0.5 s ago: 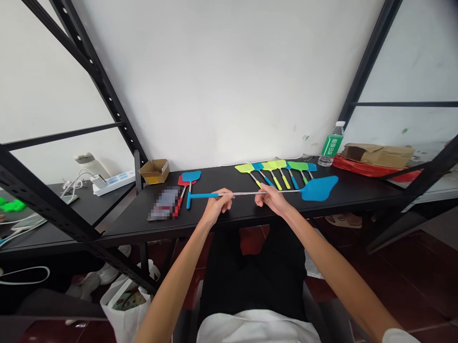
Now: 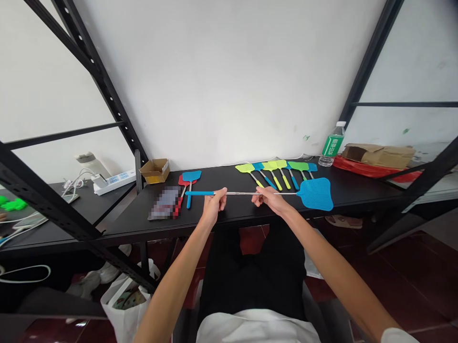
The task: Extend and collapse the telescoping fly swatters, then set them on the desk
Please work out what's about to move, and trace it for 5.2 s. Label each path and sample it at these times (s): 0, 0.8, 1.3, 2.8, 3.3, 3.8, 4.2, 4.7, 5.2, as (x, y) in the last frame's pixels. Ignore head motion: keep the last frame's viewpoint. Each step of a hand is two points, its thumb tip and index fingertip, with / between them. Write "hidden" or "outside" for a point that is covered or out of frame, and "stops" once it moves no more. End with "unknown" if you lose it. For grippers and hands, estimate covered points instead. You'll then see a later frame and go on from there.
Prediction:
blue telescoping fly swatter: (258, 193) (261, 192) (257, 195) (248, 192) (245, 189) (250, 194) (254, 198) stops
left hand: (226, 188)/(224, 203) (231, 193)/(231, 193) (231, 191)/(230, 204) (221, 186)/(224, 201) (219, 187)/(223, 199) (233, 200)/(233, 201) (238, 201)/(238, 204) (234, 193)/(233, 208) (235, 195)/(236, 207)

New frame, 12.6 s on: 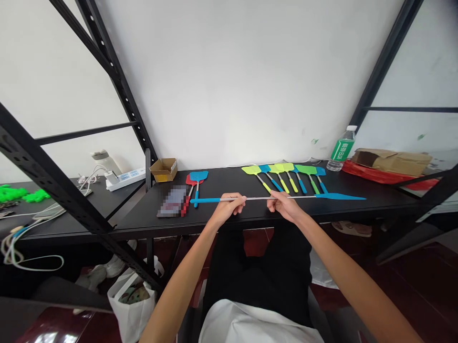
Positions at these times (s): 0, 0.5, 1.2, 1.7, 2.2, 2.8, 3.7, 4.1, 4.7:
left hand: (246, 197)/(244, 208) (241, 192)/(233, 207) (236, 191)/(229, 205) (234, 191)/(227, 205) (233, 189)/(228, 205) (237, 190)/(234, 205) stops

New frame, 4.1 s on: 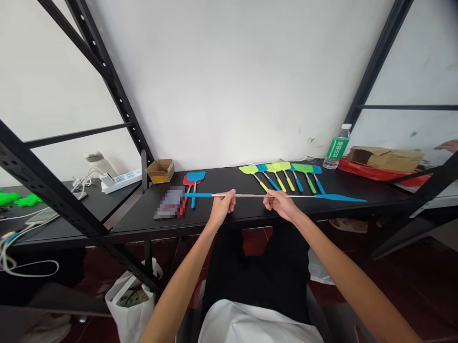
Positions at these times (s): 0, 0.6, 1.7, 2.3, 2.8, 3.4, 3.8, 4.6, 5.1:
blue telescoping fly swatter: (268, 196) (269, 195) (267, 193) (267, 197) (266, 197) (269, 197) (268, 197) (258, 197) (259, 198)

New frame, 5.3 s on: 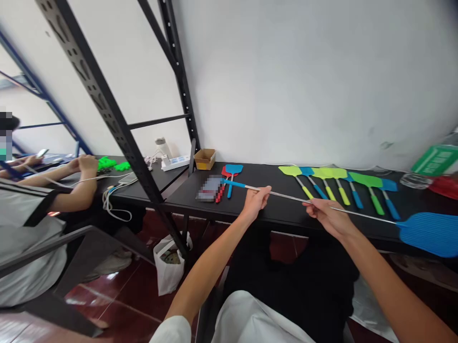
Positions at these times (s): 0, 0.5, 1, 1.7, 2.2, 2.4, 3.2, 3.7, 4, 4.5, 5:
blue telescoping fly swatter: (306, 201) (315, 200) (316, 200) (318, 201) (320, 201) (321, 199) (318, 195) (316, 199) (317, 201) (322, 197) (323, 199)
left hand: (272, 186)/(265, 198) (283, 196)/(278, 203) (276, 188)/(268, 201) (282, 194)/(278, 201) (275, 185)/(265, 199) (278, 188)/(269, 200) (280, 191)/(277, 198) (279, 188)/(266, 203) (271, 183)/(260, 198) (270, 184)/(261, 199) (276, 184)/(269, 196)
right hand: (312, 199)/(306, 204) (316, 192)/(308, 204) (316, 194)/(308, 202) (319, 190)/(313, 207) (317, 194)/(309, 206) (321, 192)/(314, 203) (320, 190)/(312, 198) (319, 189)/(323, 211) (315, 193)/(315, 209) (323, 191)/(321, 203) (322, 189)/(325, 209)

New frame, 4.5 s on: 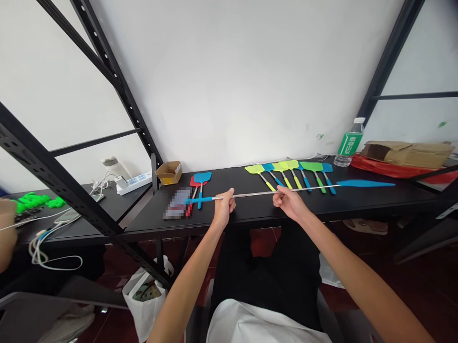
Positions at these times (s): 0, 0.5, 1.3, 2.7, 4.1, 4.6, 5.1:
right hand: (277, 187)/(278, 197) (276, 185)/(282, 202) (274, 191)/(273, 200) (272, 190)/(271, 201) (272, 193)/(268, 203) (272, 196)/(269, 202) (277, 188)/(271, 198)

